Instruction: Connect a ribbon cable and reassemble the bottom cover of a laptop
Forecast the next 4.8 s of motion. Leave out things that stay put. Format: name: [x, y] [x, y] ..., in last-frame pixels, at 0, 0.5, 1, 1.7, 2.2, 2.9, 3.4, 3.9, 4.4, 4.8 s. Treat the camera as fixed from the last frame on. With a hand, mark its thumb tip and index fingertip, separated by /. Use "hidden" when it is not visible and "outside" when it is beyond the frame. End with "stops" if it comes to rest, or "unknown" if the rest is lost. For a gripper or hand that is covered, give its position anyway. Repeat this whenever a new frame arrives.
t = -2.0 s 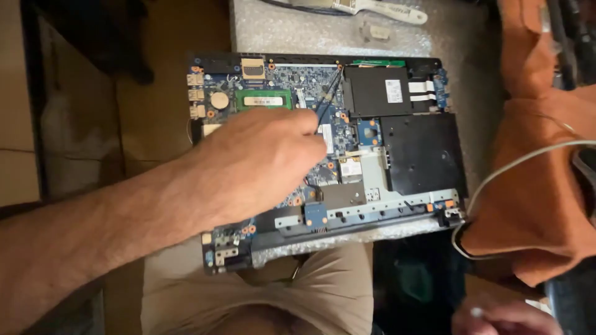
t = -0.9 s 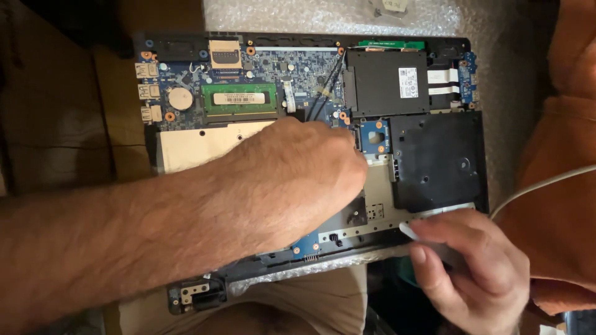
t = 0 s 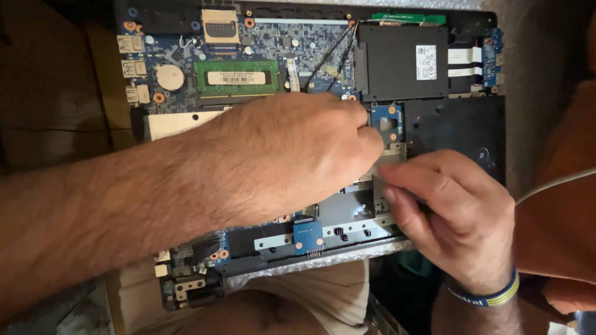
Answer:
left hand: [314, 155]/[327, 167] [302, 163]/[325, 169] [307, 159]/[326, 171] [313, 159]/[325, 173] [315, 159]/[323, 173] [317, 161]/[325, 174] [319, 161]/[325, 173] [311, 162]/[325, 172] [306, 157]/[321, 171] [306, 155]/[324, 167]
right hand: [389, 187]/[385, 173] [383, 175]/[376, 166] [378, 172]/[374, 164] [371, 176]/[370, 165] [371, 175]/[371, 166] [371, 172]/[370, 164] [374, 170]/[370, 163] stops

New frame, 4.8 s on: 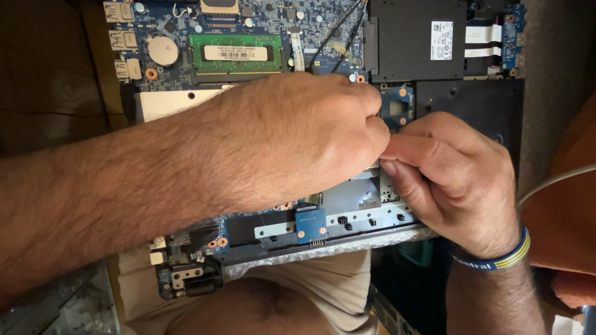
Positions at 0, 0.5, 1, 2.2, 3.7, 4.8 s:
thin black antenna cable: [334, 70] [334, 69] [334, 69] [335, 68] [333, 80] [338, 87]
left hand: [312, 141]/[331, 153] [321, 138]/[333, 154] [316, 137]/[331, 155] [315, 143]/[338, 155] [342, 148]/[318, 153] [351, 150]/[312, 165]
right hand: [387, 156]/[382, 148] [384, 157]/[381, 152] [382, 160]/[383, 156] [380, 161]/[387, 159] [382, 162]/[374, 155] [439, 211]/[441, 198]

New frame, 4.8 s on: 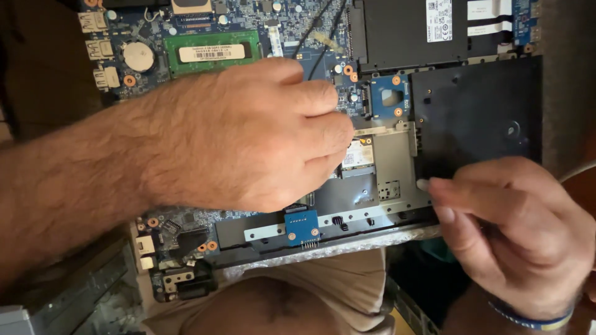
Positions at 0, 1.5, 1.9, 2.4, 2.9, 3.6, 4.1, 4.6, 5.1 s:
thin black antenna cable: [312, 73] [316, 76] [316, 77] [320, 75] [329, 52] [342, 27] outside outside outside
left hand: [330, 140]/[293, 157] [341, 148]/[301, 154] [338, 138]/[321, 143] [345, 144]/[320, 147] [329, 119]/[305, 146] [329, 100]/[347, 113] [348, 79]/[349, 93] [350, 62]/[338, 86] [349, 62]/[337, 91]

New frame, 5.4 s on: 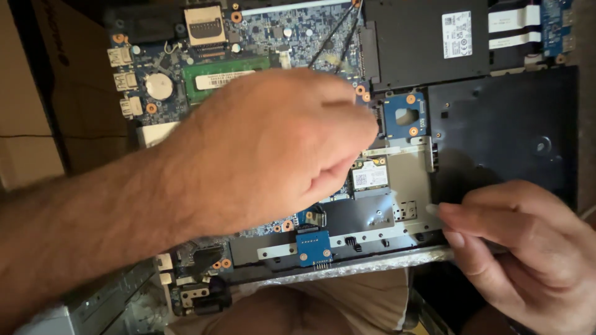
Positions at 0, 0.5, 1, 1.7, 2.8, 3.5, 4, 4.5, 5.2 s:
thin black antenna cable: [337, 69] [327, 88] [327, 87] [327, 86] [318, 106] [323, 104] stops
left hand: [327, 134]/[321, 157] [303, 146]/[314, 172] [318, 152]/[308, 173] [331, 158]/[317, 175] [334, 162]/[314, 173] [347, 155]/[321, 172] [350, 157]/[330, 171] [344, 164]/[322, 176] [351, 155]/[329, 170]

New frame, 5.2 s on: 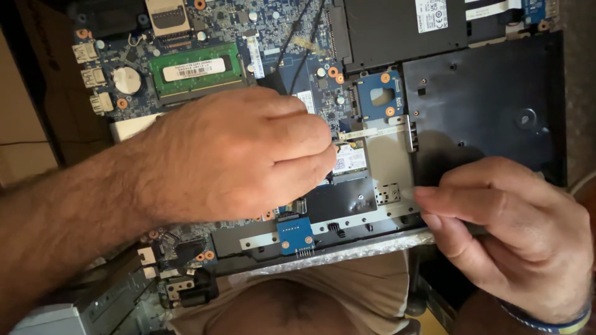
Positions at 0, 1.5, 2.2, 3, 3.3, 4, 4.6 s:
gray plastic pry tool: hidden hidden hidden hidden hidden [464, 203] [555, 145]
left hand: [323, 137]/[303, 155] [321, 140]/[302, 164] [330, 152]/[289, 174] [334, 152]/[298, 166] [330, 140]/[295, 167] [280, 203]/[312, 182] [177, 280]/[175, 234]
right hand: [427, 216]/[422, 192] [429, 215]/[417, 194] [424, 214]/[416, 194] [426, 220]/[418, 193] [425, 219]/[415, 196] [446, 215]/[446, 185] [505, 147]/[509, 111]

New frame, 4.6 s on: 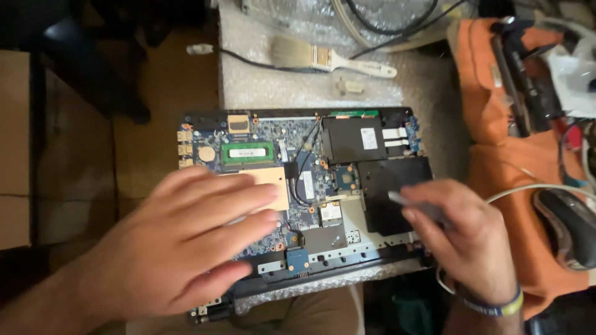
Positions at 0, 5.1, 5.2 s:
dark gray laptop bottom cover: hidden [432, 48] [377, 163]
right hand: [406, 209]/[405, 193] outside outside

